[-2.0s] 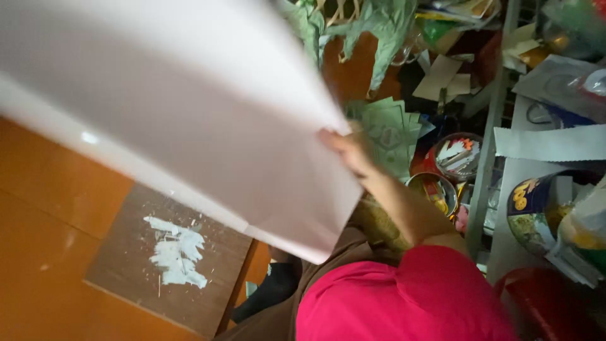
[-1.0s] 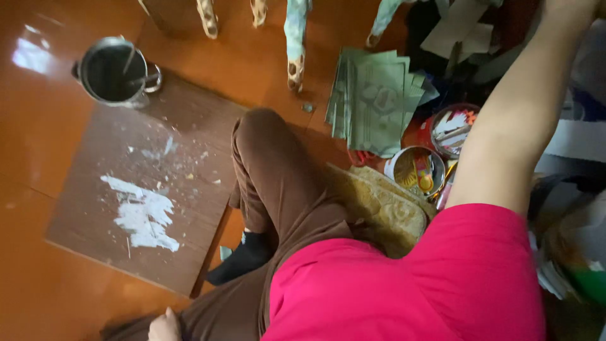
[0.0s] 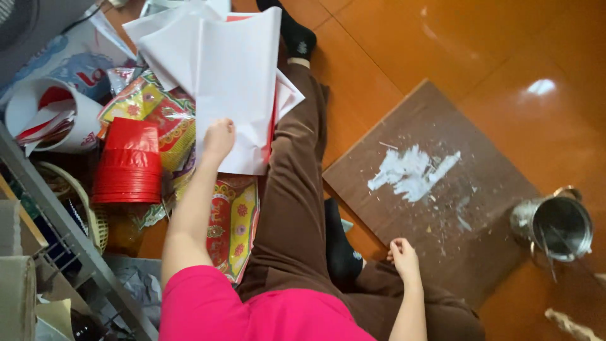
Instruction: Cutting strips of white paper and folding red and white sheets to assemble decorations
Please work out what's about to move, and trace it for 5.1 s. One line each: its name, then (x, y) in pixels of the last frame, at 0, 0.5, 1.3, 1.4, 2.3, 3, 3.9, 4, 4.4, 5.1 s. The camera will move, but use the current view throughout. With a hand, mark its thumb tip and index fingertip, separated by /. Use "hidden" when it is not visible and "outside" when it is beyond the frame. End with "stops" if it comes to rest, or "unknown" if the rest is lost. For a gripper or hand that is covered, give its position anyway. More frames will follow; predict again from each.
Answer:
folded red and white paper sheet: (237, 90) (230, 86) hidden hidden (436, 155) (448, 155) (452, 160) (453, 160) (457, 155) (460, 149)
left hand: (230, 125)/(232, 125) (259, 99)/(257, 100) unknown
right hand: (392, 242)/(392, 240) (396, 240)/(393, 240) (394, 237)/(394, 232) (393, 236)/(392, 232) (461, 240)/(466, 241) (457, 253)/(463, 256) (464, 255)/(475, 244) (465, 253)/(477, 243) (475, 245)/(479, 242) (496, 232)/(475, 244)

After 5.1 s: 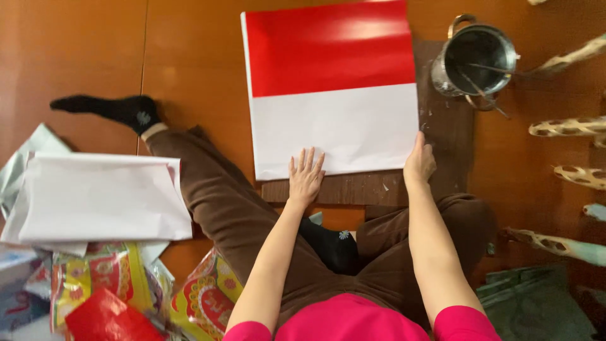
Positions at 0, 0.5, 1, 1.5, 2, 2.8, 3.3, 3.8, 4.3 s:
folded red and white paper sheet: (334, 91) (337, 90) (336, 89) (338, 90) (334, 93) (333, 91) (334, 68) (334, 88) (341, 86)
left hand: (325, 172)/(324, 154) (327, 172)/(326, 154) (320, 168)/(325, 148) (276, 162)/(272, 142) (269, 167)/(257, 149) (274, 170)/(259, 142) (269, 169)/(256, 133) (269, 179)/(258, 142) (278, 176)/(266, 140)
right hand: (416, 130)/(414, 147) (419, 150)/(427, 137) (328, 184)/(322, 169) (372, 171)/(376, 161) (372, 161)/(389, 146) (393, 154)/(403, 142) (395, 31)/(406, 22) (406, 13)/(425, 1) (425, 14)/(433, 1)

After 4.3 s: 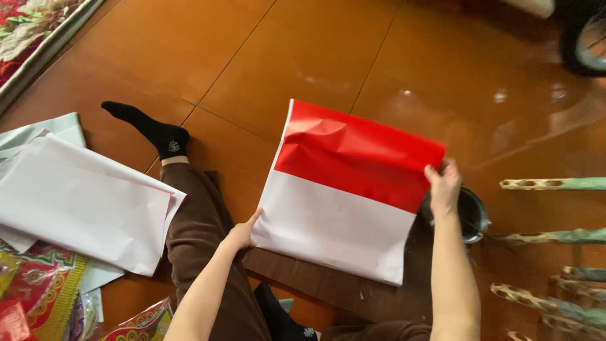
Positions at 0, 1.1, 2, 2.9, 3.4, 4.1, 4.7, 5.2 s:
folded red and white paper sheet: (345, 191) (326, 220) (332, 229) (338, 219) (337, 213) (335, 220) (335, 226) (326, 231)
left hand: (256, 247)/(261, 208) (234, 203)/(248, 208) (271, 176)/(271, 176) (257, 224)/(256, 212) (259, 220)/(256, 208) (258, 230)/(255, 220) (289, 221)/(295, 204) (315, 205)/(313, 187)
right hand: (425, 167)/(433, 161) (389, 260)/(387, 259) (389, 270)/(391, 266) (389, 263)/(393, 258) (390, 260)/(394, 251) (388, 263)/(396, 257) (392, 263)/(397, 257) (363, 242)/(366, 237)

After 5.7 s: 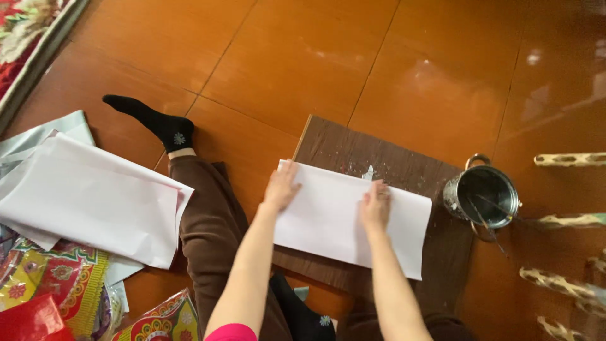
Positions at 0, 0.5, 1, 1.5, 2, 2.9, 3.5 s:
folded red and white paper sheet: (348, 218) (358, 223) (361, 215) (358, 207) (364, 212) (375, 224) (377, 228)
left hand: (302, 188)/(300, 166) (304, 186)/(294, 161) (291, 211)/(280, 189) (279, 218)/(279, 206) (288, 222)/(292, 217) (288, 220)/(296, 208) (290, 221)/(296, 210)
right hand: (364, 194)/(375, 180) (355, 234)/(365, 217) (389, 236)/(407, 227) (417, 246)/(425, 246) (429, 253)/(446, 244) outside outside

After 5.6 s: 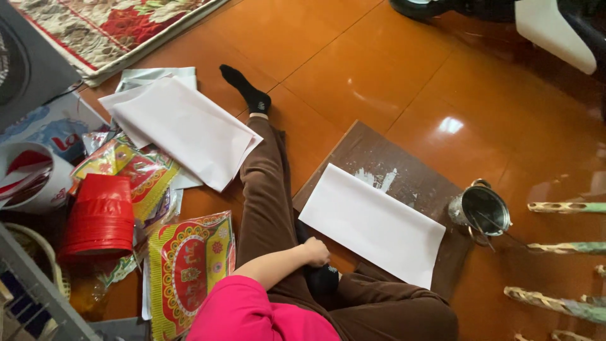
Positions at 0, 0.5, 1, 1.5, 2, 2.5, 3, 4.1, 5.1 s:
folded red and white paper sheet: (372, 224) (372, 224) (372, 224) (372, 224) (384, 244) (390, 249) (390, 254) (393, 252) (392, 249)
black-handled pinking shears: hidden hidden hidden hidden (338, 302) (323, 282) (325, 281) (337, 257) (348, 229)
left hand: (329, 259)/(326, 258) (322, 250)/(318, 245) (322, 250)/(318, 251) (315, 261)/(312, 262) (312, 240)/(305, 230) (325, 255)/(318, 244) (323, 255)/(317, 242) (330, 245)/(328, 217) (330, 243)/(329, 215)

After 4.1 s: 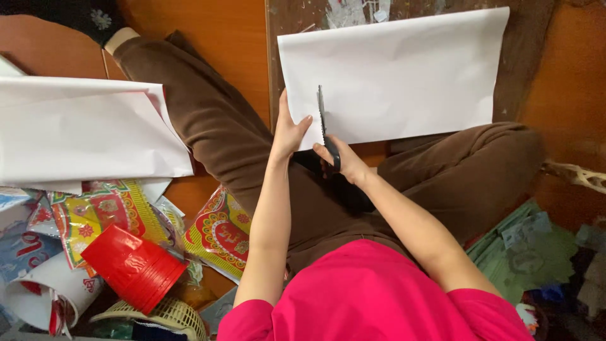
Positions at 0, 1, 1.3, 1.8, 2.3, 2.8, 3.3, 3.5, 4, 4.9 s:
folded red and white paper sheet: (390, 81) (387, 77) (387, 78) (391, 73) (383, 72) (401, 84) (408, 85) (405, 86) (398, 76) (397, 80)
black-handled pinking shears: (326, 133) (319, 89) (315, 93) (316, 70) (308, 65) (373, 126) (382, 121) (377, 121) (352, 172) (341, 139)
white paper strip with zigzag edge: hidden hidden hidden hidden (288, 85) (238, 64) (245, 68) stops
left hand: (313, 118)/(289, 85) (311, 117)/(288, 82) (308, 114)/(286, 79) (303, 115)/(284, 86) (298, 117)/(282, 84) (253, 86)/(229, 55) (329, 124)/(318, 116) (334, 125)/(312, 114) (332, 123)/(314, 102) (326, 115)/(302, 81)
right hand: (310, 146)/(316, 151) (301, 101)/(314, 77) (296, 102)/(312, 73) (294, 80)/(313, 52) (292, 78)/(308, 49) (357, 131)/(368, 106) (372, 129)/(372, 126) (368, 128)/(369, 123) (346, 185)/(346, 153) (329, 151)/(338, 129)

